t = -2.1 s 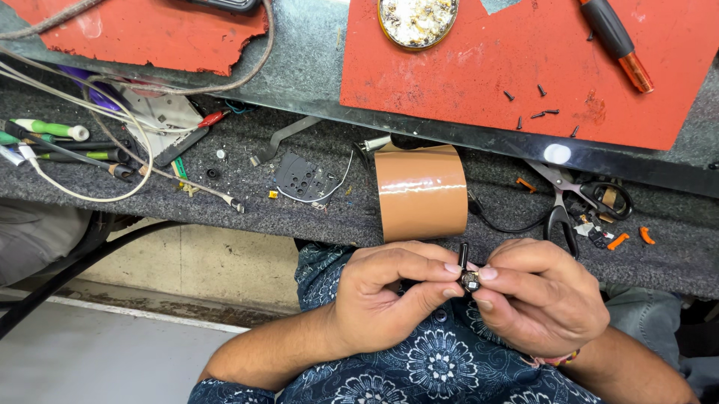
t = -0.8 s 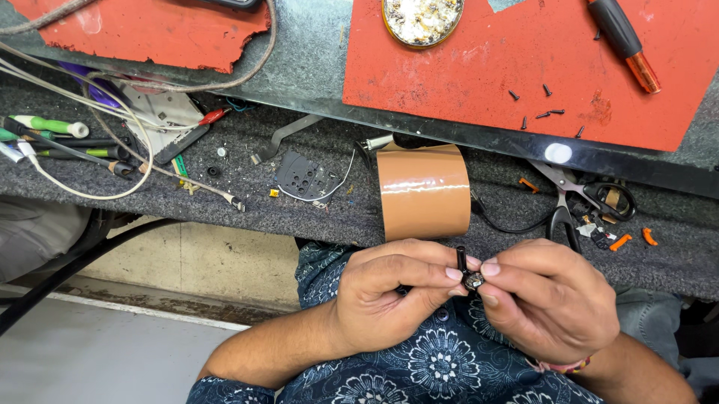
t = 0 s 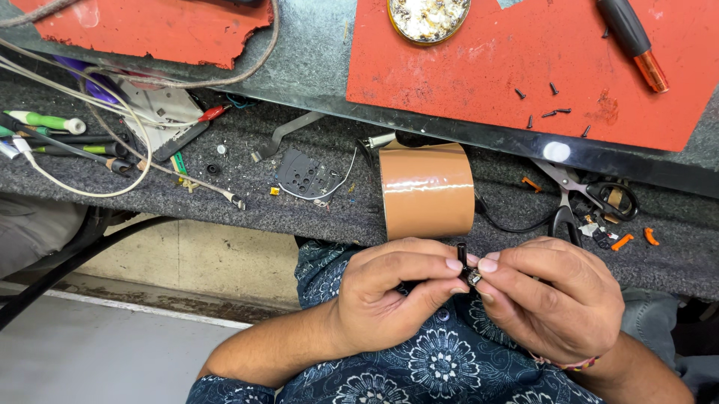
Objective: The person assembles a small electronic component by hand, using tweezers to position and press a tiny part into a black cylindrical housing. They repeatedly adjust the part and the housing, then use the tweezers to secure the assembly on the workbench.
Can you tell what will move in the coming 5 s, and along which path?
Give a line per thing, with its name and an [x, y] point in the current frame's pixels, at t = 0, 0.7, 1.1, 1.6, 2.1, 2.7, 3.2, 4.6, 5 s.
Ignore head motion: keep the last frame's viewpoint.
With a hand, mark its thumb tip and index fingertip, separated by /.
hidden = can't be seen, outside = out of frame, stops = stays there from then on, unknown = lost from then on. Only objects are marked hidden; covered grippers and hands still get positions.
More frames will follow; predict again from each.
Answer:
left hand: [460, 286]/[452, 265] [458, 291]/[463, 279] [458, 291]/[464, 285] [460, 296]/[461, 290] [461, 300]/[461, 293] [460, 293]/[457, 284] [459, 289]/[459, 281] [463, 302]/[464, 291] [460, 293]/[461, 285]

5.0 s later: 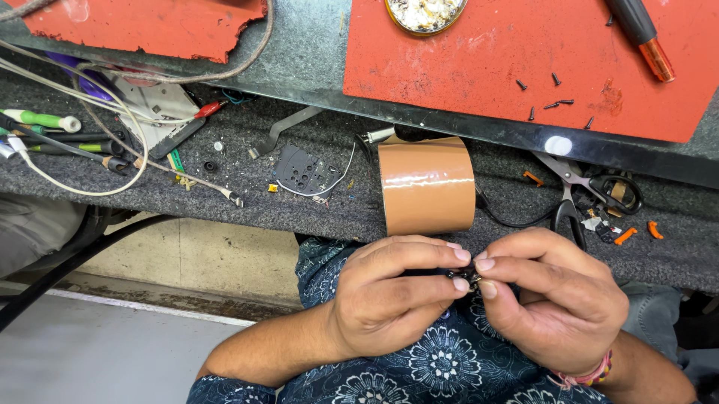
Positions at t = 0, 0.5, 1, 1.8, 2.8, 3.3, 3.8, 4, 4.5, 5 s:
small black earbud housing: [469, 276] [469, 278] [468, 256] [457, 247] [505, 225] [506, 226] [506, 223] stops
metal tweezers: hidden hidden hidden hidden outside [643, 306] [630, 304] [628, 304] [624, 303] [616, 305]
left hand: [460, 293]/[461, 285] [458, 294]/[461, 288] [467, 285]/[460, 260] [448, 268]/[447, 243] [488, 250]/[494, 222] [487, 250]/[492, 223] [487, 248]/[495, 221] [488, 246]/[496, 221] stops
right hand: [482, 278]/[487, 260] [485, 283]/[487, 265] [483, 269]/[485, 251] [629, 204]/[636, 199] [684, 268]/[693, 247] [576, 283]/[608, 273] [558, 275]/[599, 268] [559, 273]/[599, 268] [561, 272]/[601, 268] [554, 275]/[593, 267]

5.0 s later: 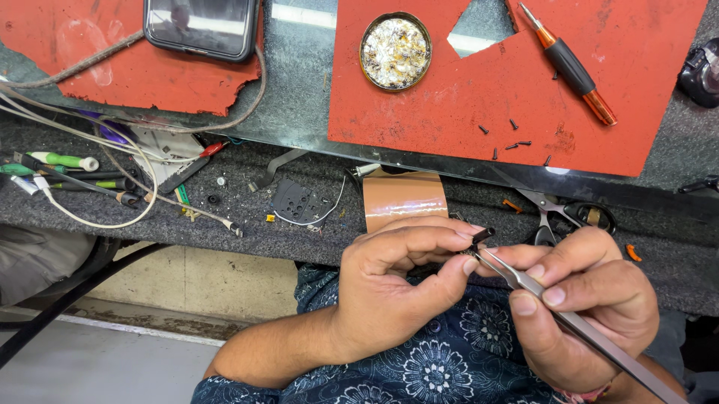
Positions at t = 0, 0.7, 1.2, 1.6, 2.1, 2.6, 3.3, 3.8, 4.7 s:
small black earbud housing: [475, 246] [476, 241] [480, 244] [477, 245] [475, 254] [473, 257] [466, 291] [464, 306] [450, 279]
metal tweezers: [579, 324] [576, 320] [580, 317] [581, 316] [592, 308] [566, 302] [550, 320] [540, 324] [517, 319]
left hand: [464, 268]/[467, 242] [464, 262]/[469, 236] [465, 264]/[474, 237] [463, 259]/[471, 233] [467, 269]/[476, 245] [463, 268]/[462, 250] [462, 322]/[452, 298] [459, 333]/[456, 308] [433, 294]/[438, 275]
right hand: [523, 296]/[556, 288] [531, 293]/[559, 279] [536, 287]/[565, 277] [564, 300]/[565, 282] [543, 268]/[537, 244] [480, 263]/[491, 243] [477, 303]/[484, 276] [470, 320]/[477, 296] [454, 291]/[465, 269]

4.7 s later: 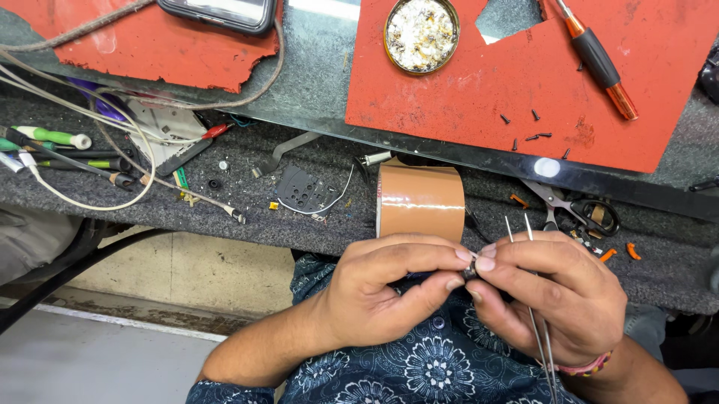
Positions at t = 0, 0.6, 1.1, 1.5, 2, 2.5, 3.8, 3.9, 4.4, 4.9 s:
small black earbud housing: [470, 270] [470, 304] [473, 317] [473, 322] [473, 323] [468, 322] [460, 292] [462, 291] [462, 298] [466, 298]
metal tweezers: [536, 314] [545, 327] [544, 326] [548, 326] [547, 324] [538, 328] [573, 327] [563, 323] [547, 317] [552, 314]
left hand: [451, 284]/[459, 265] [464, 334]/[461, 306] [458, 340]/[466, 318] [457, 330]/[461, 327] [457, 327]/[460, 331] [455, 330]/[461, 320] [444, 293]/[449, 293] [445, 300]/[449, 295] [440, 304]/[451, 296] [453, 314]/[456, 296]
right hand: [470, 282]/[486, 261] [477, 319]/[485, 297] [479, 322]/[492, 300] [480, 330]/[493, 309] [479, 332]/[494, 315] [473, 333]/[483, 311] [527, 305]/[543, 300] [517, 301]/[526, 284] [483, 293]/[485, 278] [486, 291]/[485, 274]

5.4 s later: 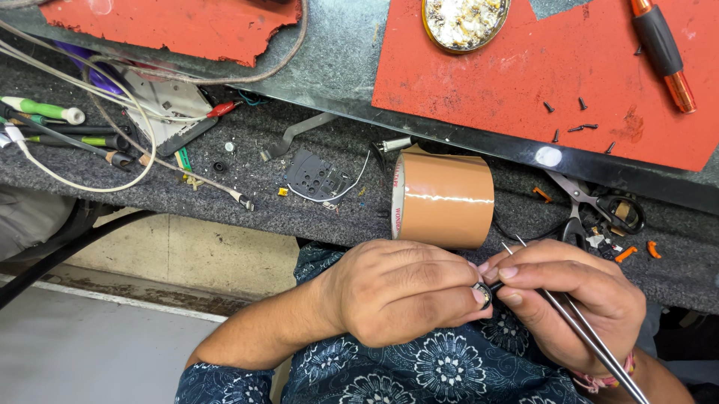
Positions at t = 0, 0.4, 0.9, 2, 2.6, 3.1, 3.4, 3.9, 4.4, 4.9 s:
metal tweezers: [577, 320] [565, 320] [556, 339] [605, 312] stops
left hand: [477, 308]/[476, 296] [479, 323]/[472, 297] [471, 304]/[487, 278] [467, 293]/[484, 276] [466, 297]/[482, 281] [465, 302]/[483, 286] [466, 301]/[483, 286] [464, 304]/[484, 287] stops
right hand: [504, 289]/[506, 275] [497, 305]/[506, 287] [478, 313]/[503, 300] [499, 296]/[507, 282] [500, 297]/[507, 286] [500, 301]/[507, 293] [501, 303]/[504, 294] [495, 304]/[502, 293] stops

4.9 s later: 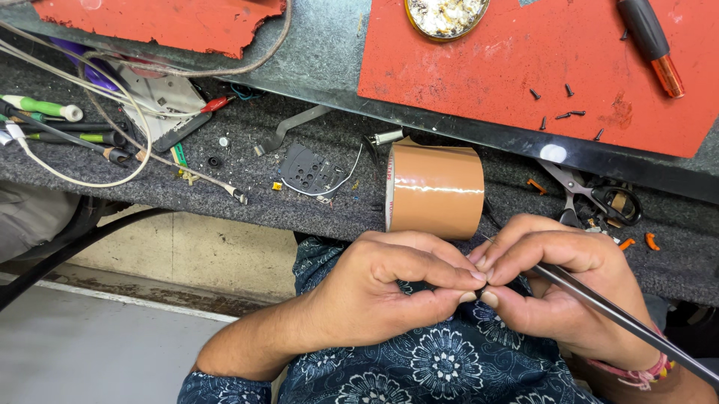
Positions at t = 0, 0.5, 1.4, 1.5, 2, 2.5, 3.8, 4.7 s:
small black earbud housing: [480, 291] [472, 292] [479, 290] [482, 292] [482, 293] [504, 238] [498, 113] [501, 110]
metal tweezers: [597, 303] [599, 308] [570, 315] [571, 315] [573, 316] [604, 291] [625, 172] [620, 167]
left hand: [457, 300]/[474, 285] [457, 291]/[472, 278] [459, 291]/[474, 279] [458, 296]/[472, 282] [462, 301]/[473, 289] [475, 252]/[492, 233] [464, 137]/[483, 112] [468, 136]/[493, 108]
right hand: [487, 299]/[490, 288] [492, 303]/[491, 288] [483, 301]/[494, 269] [484, 303]/[493, 271] [489, 300]/[491, 273] [521, 246]/[526, 227] [526, 133]/[567, 134] [533, 136]/[580, 140]

